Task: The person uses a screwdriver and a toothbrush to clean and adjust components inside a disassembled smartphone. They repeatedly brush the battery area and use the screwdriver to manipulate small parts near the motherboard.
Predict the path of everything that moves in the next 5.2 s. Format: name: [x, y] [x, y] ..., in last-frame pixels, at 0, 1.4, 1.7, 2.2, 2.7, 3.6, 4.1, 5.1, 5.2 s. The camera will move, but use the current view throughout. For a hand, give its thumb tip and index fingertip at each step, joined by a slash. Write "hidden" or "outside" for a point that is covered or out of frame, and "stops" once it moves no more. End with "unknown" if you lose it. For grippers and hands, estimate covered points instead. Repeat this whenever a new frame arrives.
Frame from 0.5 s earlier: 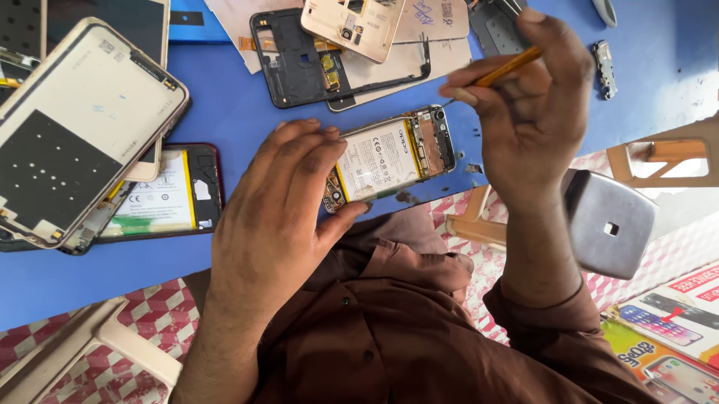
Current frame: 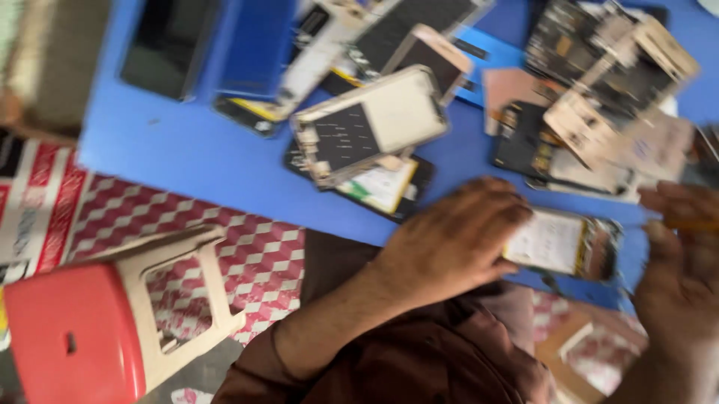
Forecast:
gold precision screwdriver: [688, 224] outside outside outside outside outside outside outside outside
left hand: [510, 276]/[522, 215] [530, 268]/[559, 212] [528, 269]/[557, 216] [528, 271]/[560, 218] [529, 268]/[568, 221] [529, 270]/[561, 222] [532, 271]/[563, 220] [640, 340]/[658, 330] [634, 338]/[653, 329]
right hand: [645, 223]/[668, 215] [701, 226]/outside [708, 229]/outside [710, 221]/outside outside outside outside outside outside

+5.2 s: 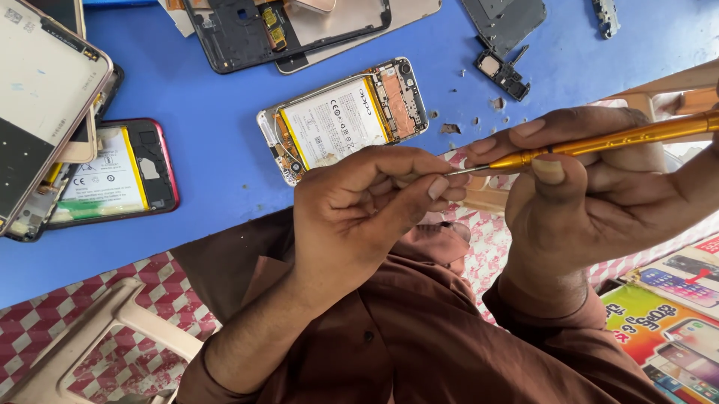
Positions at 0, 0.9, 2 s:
gold precision screwdriver: [593, 145] [591, 194] [553, 152]
right hand: [557, 144]/[629, 101] [546, 188]/[544, 163] [544, 161]/[652, 114]

